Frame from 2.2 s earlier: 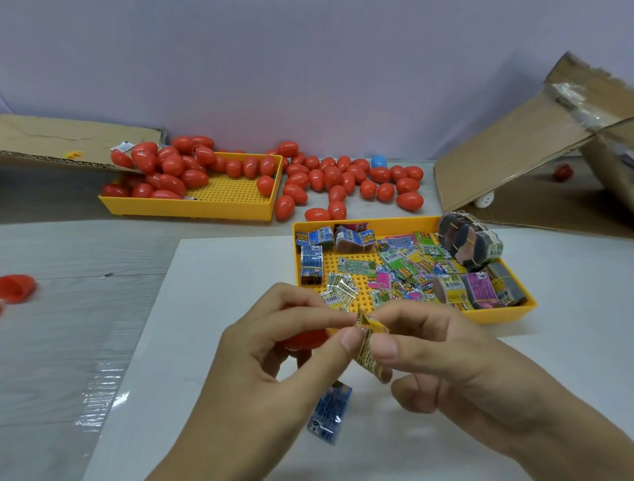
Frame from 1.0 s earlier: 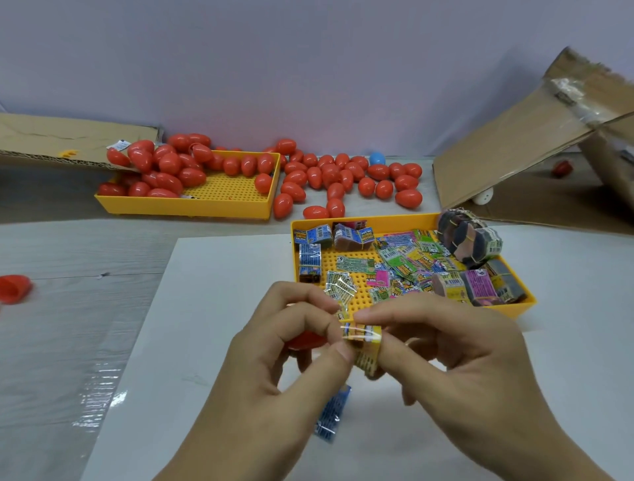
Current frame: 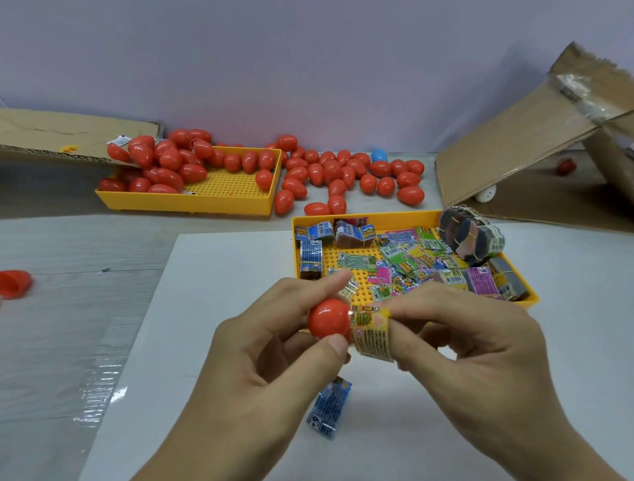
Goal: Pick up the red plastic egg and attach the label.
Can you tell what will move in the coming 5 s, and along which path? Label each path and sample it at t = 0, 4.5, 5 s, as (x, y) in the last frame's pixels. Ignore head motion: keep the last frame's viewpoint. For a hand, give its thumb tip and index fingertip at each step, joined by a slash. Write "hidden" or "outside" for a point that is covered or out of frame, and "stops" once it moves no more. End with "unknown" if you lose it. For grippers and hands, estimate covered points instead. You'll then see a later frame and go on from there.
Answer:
red plastic egg: (332, 319) (363, 342) (356, 327)
yellow sleeve label: (371, 331) (374, 349) (367, 330)
right hand: (372, 318)/(362, 307) (365, 323)/(346, 327) (371, 317)/(348, 321)

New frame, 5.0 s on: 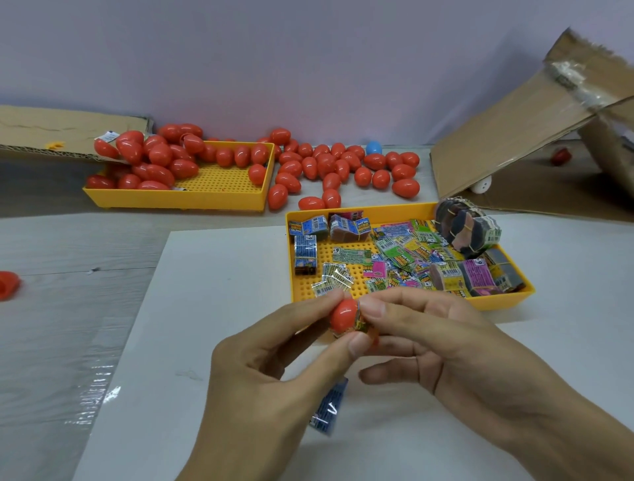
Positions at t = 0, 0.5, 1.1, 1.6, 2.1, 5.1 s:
red plastic egg: (351, 322) (365, 325) (339, 320) (333, 328) (331, 328) hidden
yellow sleeve label: (362, 325) (364, 324) (341, 318) (335, 328) (334, 328) hidden
right hand: (365, 312)/(342, 316) (373, 311)/(349, 320) (355, 323)/(351, 332) (367, 322)/(346, 333) (367, 323)/(346, 327) (346, 312)/(329, 317)

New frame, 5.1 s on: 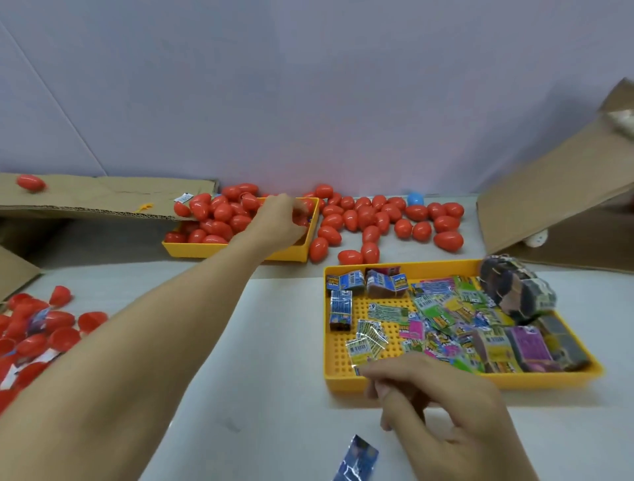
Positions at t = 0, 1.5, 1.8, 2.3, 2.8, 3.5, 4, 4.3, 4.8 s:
red plastic egg: hidden (344, 405) (348, 407) (343, 400) (316, 385) (298, 401) (298, 402) (308, 409) (320, 444)
blue sleeve label: (357, 461) (357, 461) (357, 461) (357, 461) (354, 477) (395, 359) (374, 350) (377, 356) (379, 391)
left hand: (298, 223)/(306, 213) (333, 361)/(379, 360) (365, 388)/(376, 376) (370, 422)/(362, 350) (348, 393)/(341, 341) (347, 390)/(367, 378) (357, 387)/(358, 380) (368, 400)/(367, 401) (353, 404)/(375, 421)
right hand: (375, 380)/(357, 385) (371, 405)/(365, 367) (370, 416)/(363, 372) (376, 404)/(367, 363) outside/(331, 438) (401, 402)/(388, 375) (384, 387)/(377, 358) (395, 388)/(395, 302) (383, 407)/(369, 362)

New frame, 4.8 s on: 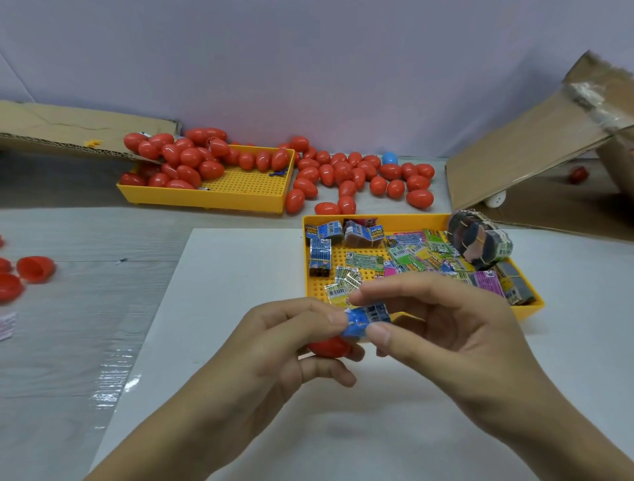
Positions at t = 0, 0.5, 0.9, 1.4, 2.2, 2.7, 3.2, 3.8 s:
red plastic egg: (330, 346) (327, 351) (325, 349) (318, 344) (302, 320) (321, 335) (323, 310) (338, 317)
blue sleeve label: (365, 320) (355, 333) (353, 330) (358, 339) (376, 318) (371, 329) (384, 319) (379, 324)
left hand: (349, 323)/(363, 343) (355, 314)/(365, 344) (349, 308)/(365, 341) (356, 313)/(362, 354) (351, 315)/(354, 326) (375, 347)/(366, 352) (344, 325)/(346, 259) (368, 341)/(367, 298)
right hand: (372, 329)/(361, 289) (366, 340)/(353, 300) (377, 337)/(365, 314) (367, 342)/(352, 311) (382, 316)/(369, 304) (386, 311)/(365, 287) (399, 298)/(379, 285) (387, 306)/(375, 294)

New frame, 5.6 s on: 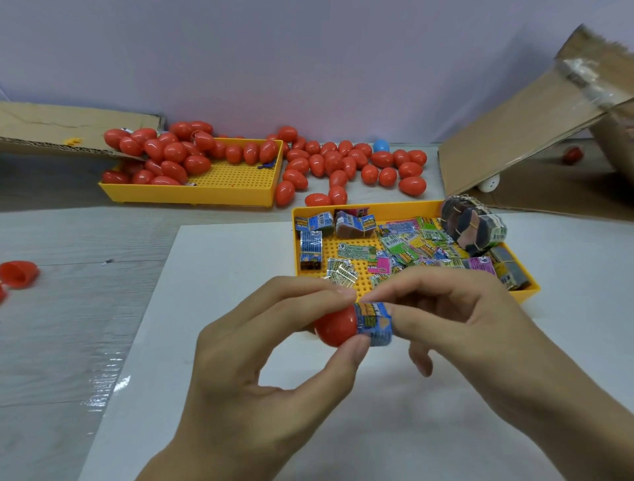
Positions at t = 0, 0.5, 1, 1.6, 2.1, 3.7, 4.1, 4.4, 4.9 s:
red plastic egg: (340, 324) (359, 323) (365, 323) (371, 325) (352, 315) hidden hidden hidden hidden
blue sleeve label: (373, 323) (382, 328) (386, 329) (386, 330) (355, 317) hidden hidden hidden hidden
right hand: (374, 312)/(360, 306) (370, 314)/(352, 319) (376, 307)/(343, 313) (379, 301)/(349, 310) (345, 337)/(351, 257) (421, 239)/(391, 219) (406, 276)/(372, 262) (466, 252)/(395, 243) (408, 239)/(379, 267)

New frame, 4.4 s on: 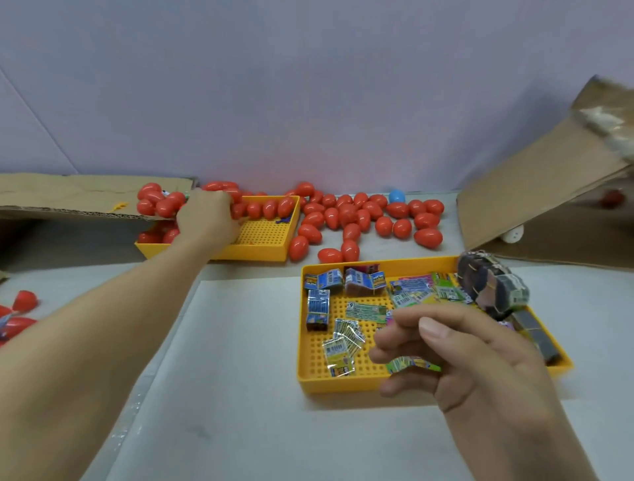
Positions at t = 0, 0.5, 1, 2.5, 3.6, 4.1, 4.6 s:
red plastic egg: hidden (358, 313) (341, 384) (338, 395) (285, 355) (281, 358) (289, 360)
left hand: (233, 209)/(231, 202) (347, 346)/(352, 293) (335, 423)/(335, 353) (331, 433)/(335, 366) (296, 387)/(285, 343) (289, 375)/(303, 347) (309, 380)/(330, 381)
right hand: (439, 355)/(384, 323) (398, 319)/(372, 346) (357, 361)/(347, 407) (355, 381)/(340, 395) (374, 393)/(379, 376) (396, 341)/(383, 307) (398, 346)/(395, 322)

